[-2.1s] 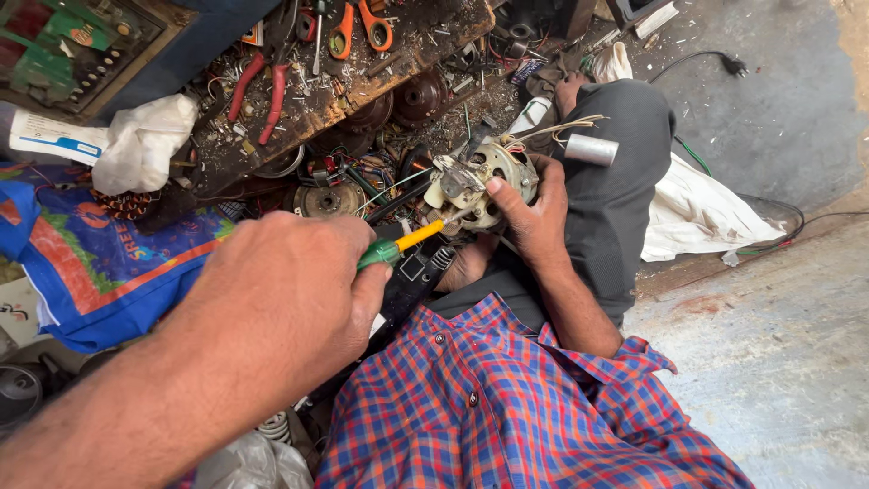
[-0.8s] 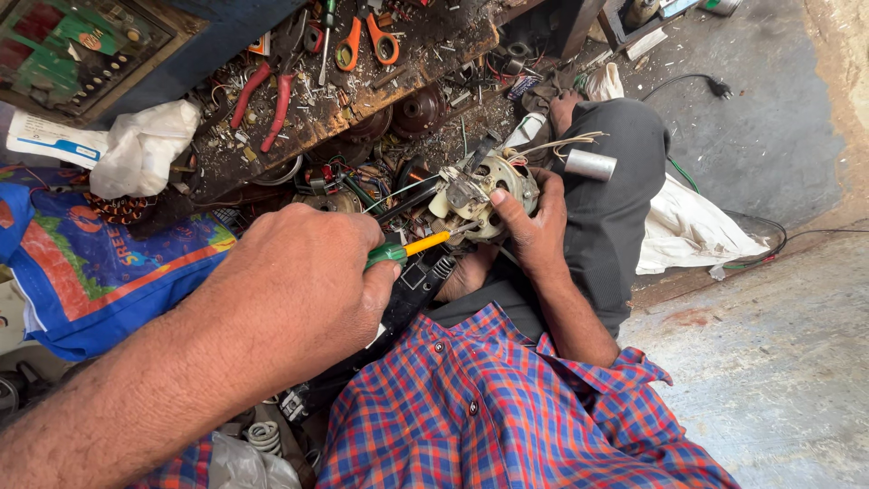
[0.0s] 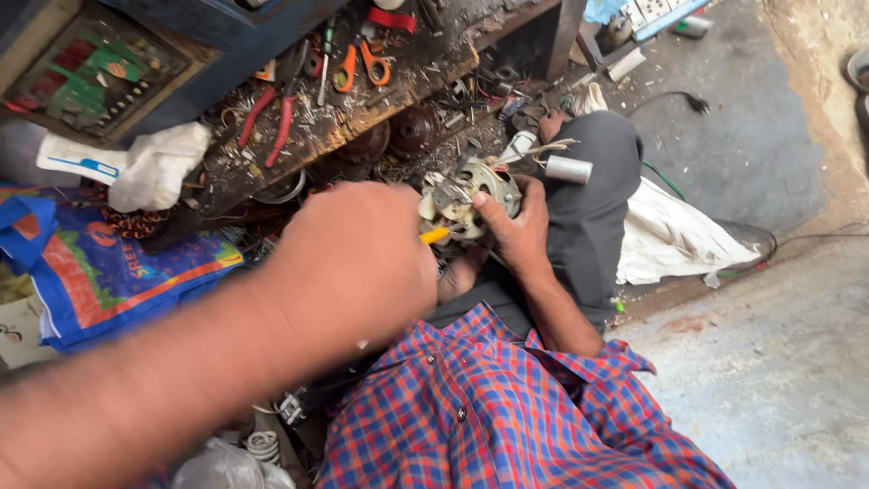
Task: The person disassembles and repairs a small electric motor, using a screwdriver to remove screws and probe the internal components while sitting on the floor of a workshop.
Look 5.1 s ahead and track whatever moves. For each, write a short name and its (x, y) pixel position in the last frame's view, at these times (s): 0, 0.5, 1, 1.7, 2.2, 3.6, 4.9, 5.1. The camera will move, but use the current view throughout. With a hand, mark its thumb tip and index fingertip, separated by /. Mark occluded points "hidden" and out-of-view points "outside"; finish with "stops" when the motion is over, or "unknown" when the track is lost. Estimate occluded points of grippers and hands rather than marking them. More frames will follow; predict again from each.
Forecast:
green and yellow screwdriver: (428, 238) (435, 235) (442, 232) (436, 238) (450, 234) hidden (423, 186) (420, 197)
small electric motor: (472, 198) (474, 196) (473, 196) (479, 196) (481, 196) (489, 191) (472, 208) (478, 207)
left hand: (444, 273)/(395, 263) (432, 292)/(433, 276) (416, 298)/(418, 277) (396, 286)/(384, 278) (426, 301)/(424, 280) (427, 300)/(421, 297) (437, 223)/(424, 205) (428, 240)/(423, 230)
right hand: (479, 198)/(510, 179) (478, 194)/(511, 175) (480, 194)/(511, 177) (485, 193)/(516, 174) (488, 193)/(517, 176) (497, 195)/(518, 178) (522, 171)/(527, 128) (566, 171)/(572, 152)

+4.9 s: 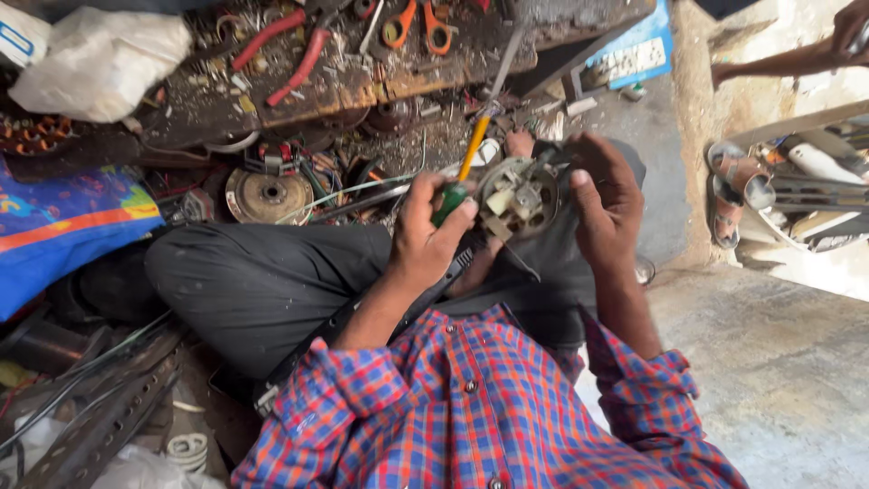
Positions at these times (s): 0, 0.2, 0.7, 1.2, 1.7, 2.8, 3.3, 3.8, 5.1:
green and yellow screwdriver: (466, 166) (446, 176) (454, 176) (399, 166) (402, 162) (410, 156) (410, 161) (415, 153) (511, 223)
small electric motor: (517, 198) (513, 198) (509, 184) (508, 185) (504, 196) (504, 197) (504, 205) (506, 199) (510, 219)
left hand: (473, 207)/(462, 186) (450, 224)/(442, 213) (496, 213)/(460, 213) (471, 213)/(440, 209) (456, 188)/(436, 185) (460, 187)/(464, 170) (458, 199)/(442, 184) (469, 190)/(448, 187) (426, 270)/(440, 231)
right hand: (576, 172)/(590, 132) (599, 181)/(606, 165) (513, 207)/(514, 182) (518, 210)/(521, 190) (529, 229)/(527, 212) (531, 230)/(525, 216) (535, 238)/(531, 215) (528, 236)/(528, 191) (522, 228)/(529, 184)

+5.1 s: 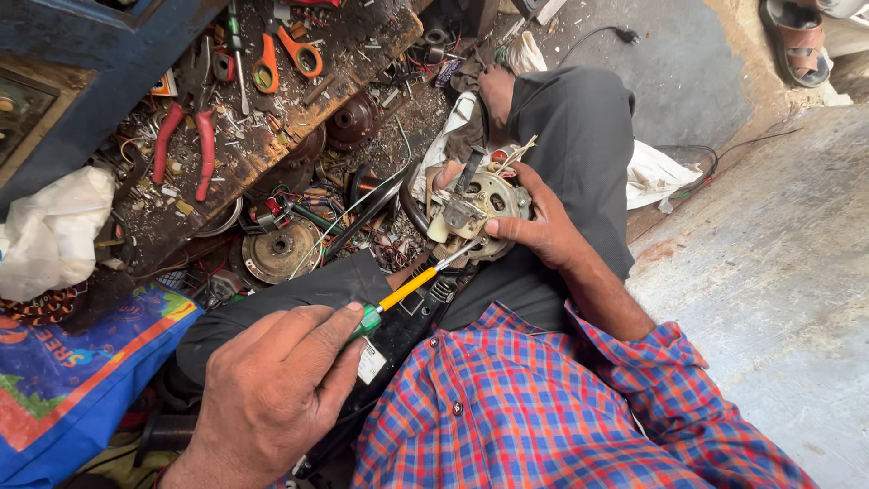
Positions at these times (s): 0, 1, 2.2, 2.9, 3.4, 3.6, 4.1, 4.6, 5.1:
green and yellow screwdriver: (391, 300) (432, 277) (238, 206) (196, 137) (217, 151) stops
small electric motor: (481, 213) (476, 214) (490, 205) (498, 199) (502, 203) (501, 205) (496, 223) (499, 221) (490, 212)
left hand: (358, 345)/(354, 306) (401, 355)/(392, 311) (218, 261)/(198, 243) (171, 197)/(110, 173) (484, 350)/(455, 302) (500, 350)/(480, 294) (454, 286)/(413, 222) (484, 190)/(488, 155) (490, 257)/(437, 179)
right hand: (490, 224)/(494, 163) (484, 226)/(499, 160) (508, 179)/(490, 166) (514, 168)/(495, 166) (523, 172)/(501, 169) (521, 171)/(499, 170) (517, 199)/(492, 168) (546, 167)/(498, 158) (531, 162)/(496, 157)

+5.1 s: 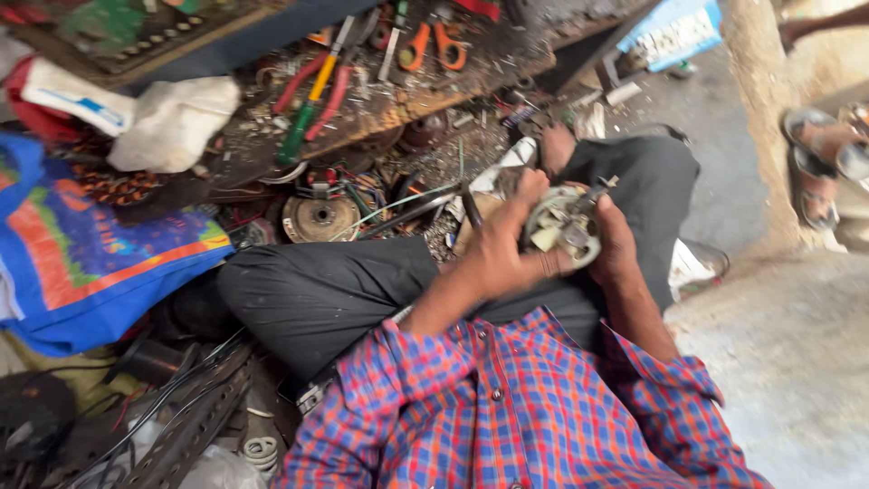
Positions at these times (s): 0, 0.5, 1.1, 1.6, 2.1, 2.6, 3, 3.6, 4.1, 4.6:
small electric motor: (563, 228) (547, 236) (542, 237) (549, 237) (540, 241) (534, 241) (539, 242) (544, 245) (556, 218) (556, 218)
left hand: (566, 262)/(543, 180) (529, 276)/(506, 189) (520, 264)/(488, 198) (526, 267)/(489, 195) (523, 268)/(484, 198) (514, 282)/(491, 194) (521, 278)/(492, 192) (526, 277)/(501, 196) (450, 189)/(438, 161) outside
right hand: (608, 198)/(569, 188) (581, 212)/(558, 211) (673, 212)/(695, 178) unknown

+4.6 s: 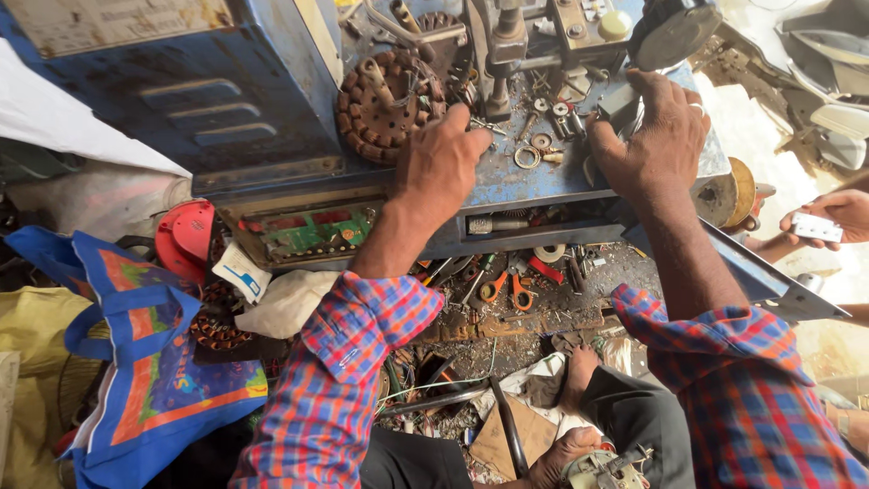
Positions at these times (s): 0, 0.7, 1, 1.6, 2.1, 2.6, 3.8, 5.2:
silver open-end wrench: (618, 140) (615, 140) (613, 142) (611, 141) (617, 139) (618, 142) (620, 82) (619, 92)
small grey rectangular box: (618, 103) (612, 105) (611, 108) (606, 107) (613, 106) (615, 109) hidden (596, 79)
left hand: (469, 144)/(471, 152) (467, 149)/(470, 150) (435, 127)/(435, 119) (431, 106)/(440, 87) (441, 126)/(457, 135) (475, 139)/(471, 110) (614, 180)/(577, 103) (564, 140)/(554, 124)
right hand: (598, 124)/(633, 79) (595, 126)/(626, 80) (595, 129)/(625, 83) (595, 135)/(622, 89) (598, 134)/(627, 89) (600, 133)/(629, 88) (603, 108)/(648, 76) (604, 93)/(622, 58)

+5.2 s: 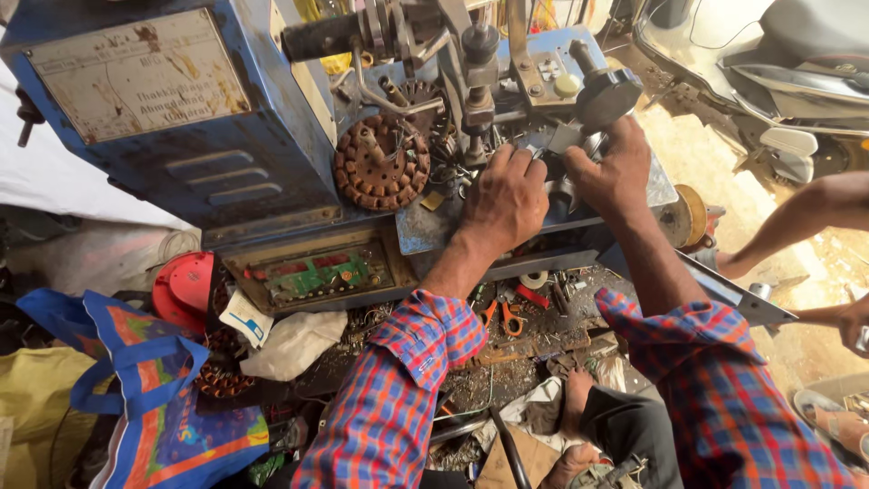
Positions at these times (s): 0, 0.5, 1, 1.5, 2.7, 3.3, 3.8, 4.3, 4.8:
small metal screw: hidden hidden hidden hidden (531, 268) (567, 414) (602, 468) outside outside
left hand: (542, 191)/(533, 178) (455, 192)/(462, 185) (439, 186)/(443, 179) (438, 181)/(440, 171) (476, 228)/(471, 222) (565, 422)/(557, 410) (596, 463)/(595, 452) outside outside
right hand: (572, 151)/(584, 124) (576, 136)/(592, 112) (560, 138)/(580, 113) (501, 148)/(501, 145) (545, 282)/(548, 268) (574, 431)/(574, 419) (611, 480)/(613, 468) outside outside

